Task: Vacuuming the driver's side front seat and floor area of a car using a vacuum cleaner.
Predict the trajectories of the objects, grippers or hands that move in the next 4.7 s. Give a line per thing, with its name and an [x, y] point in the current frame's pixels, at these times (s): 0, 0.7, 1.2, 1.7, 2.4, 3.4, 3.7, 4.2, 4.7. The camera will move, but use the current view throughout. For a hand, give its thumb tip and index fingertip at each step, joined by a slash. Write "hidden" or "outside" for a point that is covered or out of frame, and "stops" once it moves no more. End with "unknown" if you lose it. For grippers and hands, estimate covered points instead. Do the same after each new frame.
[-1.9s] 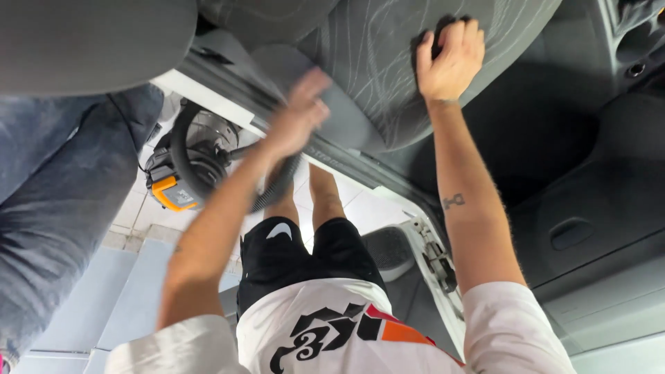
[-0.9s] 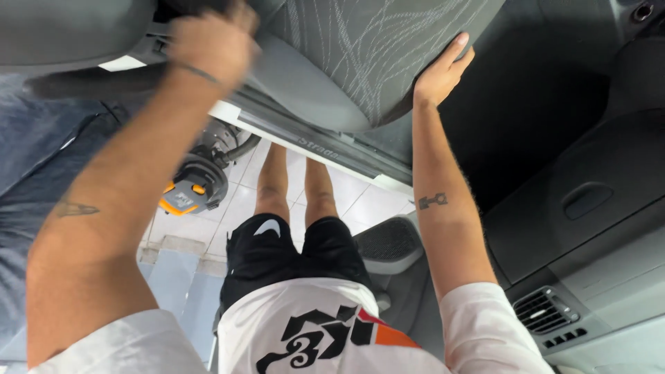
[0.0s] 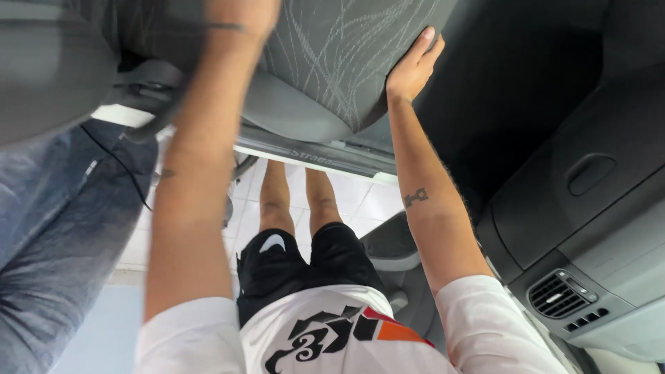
black vacuum hose with crevice nozzle: hidden hidden hidden [222, 68] [217, 54] [189, 113] [180, 131] [226, 168] [102, 179]
right hand: [435, 33]/[430, 29] [432, 33]/[431, 31] [424, 33]/[428, 30] [428, 32]/[431, 31] [427, 37]/[426, 32] [431, 45]/[414, 34] [393, 93]/[379, 91] [403, 73]/[422, 63] [385, 65]/[437, 5]

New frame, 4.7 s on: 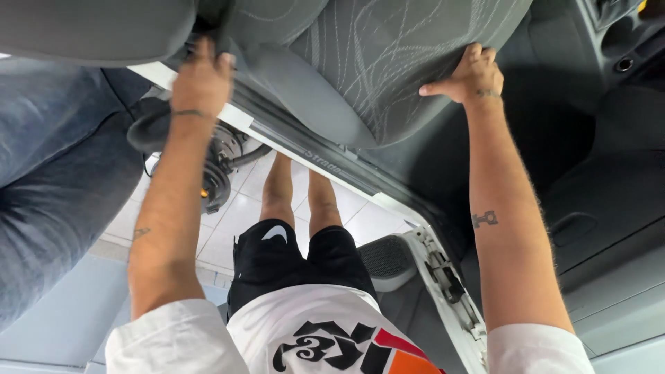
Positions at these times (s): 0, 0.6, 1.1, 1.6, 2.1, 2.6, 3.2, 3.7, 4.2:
black vacuum hose with crevice nozzle: [146, 127] [283, 110] [286, 145] [177, 124] [187, 108] outside [212, 102] [232, 180] [213, 109]
left hand: [225, 54]/[209, 43] [253, 36]/[229, 8] [290, 64]/[290, 36] [294, 10]/outside outside outside [336, 29]/[351, 6] [294, 141]/[300, 120] [227, 130]/[215, 101]
right hand: [420, 93]/[474, 56] [423, 93]/[473, 61] [419, 94]/[469, 59] [421, 91]/[468, 59] [418, 93]/[466, 60] [415, 93]/[461, 61] [418, 99]/[462, 67] [417, 93]/[456, 75] unknown

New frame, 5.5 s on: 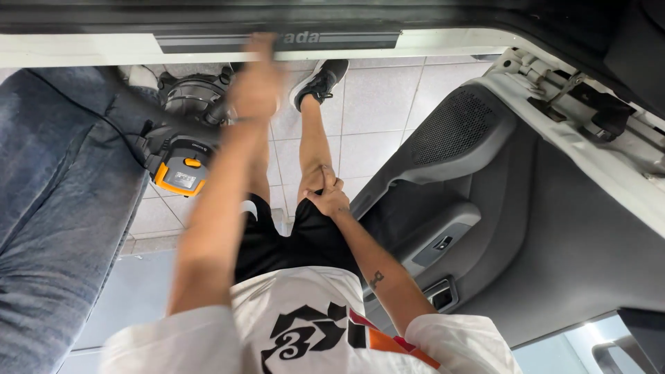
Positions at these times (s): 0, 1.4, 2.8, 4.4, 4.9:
black vacuum hose with crevice nozzle: [187, 125] [172, 55] [249, 116] [62, 92] [26, 96]
left hand: [282, 71]/[268, 38] [243, 15]/outside [178, 43]/[210, 49] outside outside

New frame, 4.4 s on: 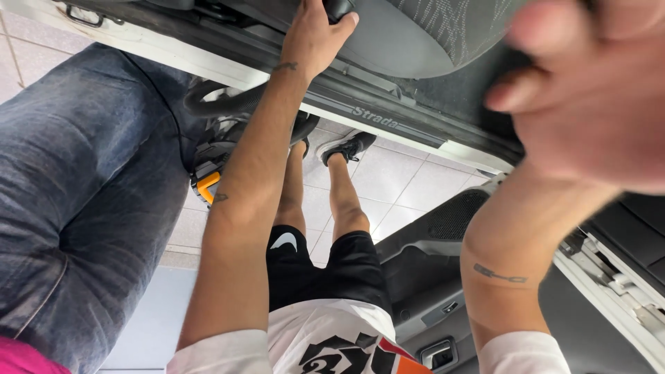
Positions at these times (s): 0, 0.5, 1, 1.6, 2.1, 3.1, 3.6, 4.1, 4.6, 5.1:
black vacuum hose with crevice nozzle: [234, 104] [227, 102] [220, 77] [215, 41] [212, 25] outside outside outside outside outside
left hand: [353, 16]/outside [348, 21]/[331, 1] [346, 24]/outside outside outside outside outside unknown
right hand: outside/[645, 14] [446, 19]/[469, 24] [436, 43]/[460, 32] [438, 39]/[463, 30] [438, 40]/[461, 31] [419, 31]/[455, 30] [422, 29]/[458, 30] [422, 31]/[457, 29] [427, 31]/[455, 15] [419, 29]/[454, 26]

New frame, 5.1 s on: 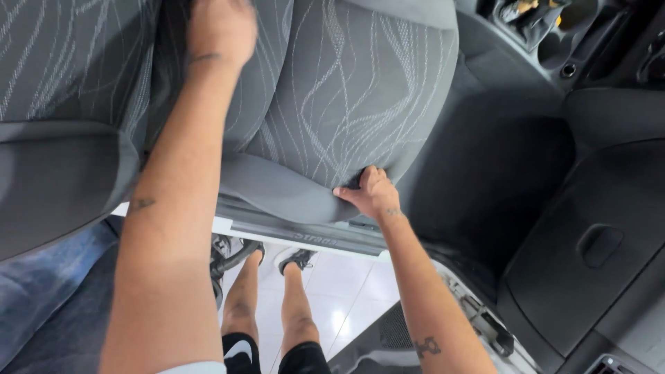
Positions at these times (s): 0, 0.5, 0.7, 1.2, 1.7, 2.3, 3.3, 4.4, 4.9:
black vacuum hose with crevice nozzle: [166, 93] [181, 224] [186, 260] [241, 298] [366, 311] [362, 296] [356, 299] [340, 286] [314, 286]
left hand: [239, 8]/[232, 9] [314, 156]/[330, 124] [288, 199]/[285, 163] [309, 276]/[297, 254] [306, 221]/[302, 207] [309, 202]/[301, 185] [310, 203]/[304, 186] stops
right hand: [334, 194]/[362, 186] [338, 195]/[364, 191] [348, 187]/[365, 190] [303, 303]/[321, 263] [396, 265]/[396, 245] [374, 246]/[365, 228] [353, 235]/[345, 223] [342, 232]/[334, 221] [328, 227]/[318, 217]

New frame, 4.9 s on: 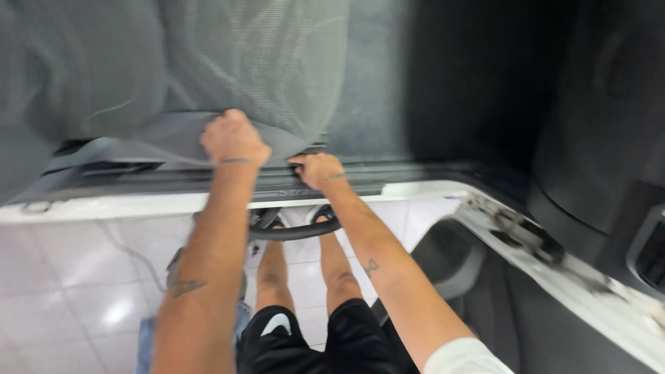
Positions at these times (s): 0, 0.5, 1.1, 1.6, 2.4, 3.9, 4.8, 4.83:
black vacuum hose with crevice nozzle: [306, 232] [365, 237] [396, 235] [352, 222] [326, 202] [392, 229] [371, 221] [366, 222]
right hand: [301, 167]/[290, 160] [370, 170]/[362, 162] [412, 165]/[412, 155] [356, 155]/[363, 142] [331, 132]/[336, 120] [421, 154]/[427, 147] [400, 153]/[408, 144] [395, 152]/[403, 144]

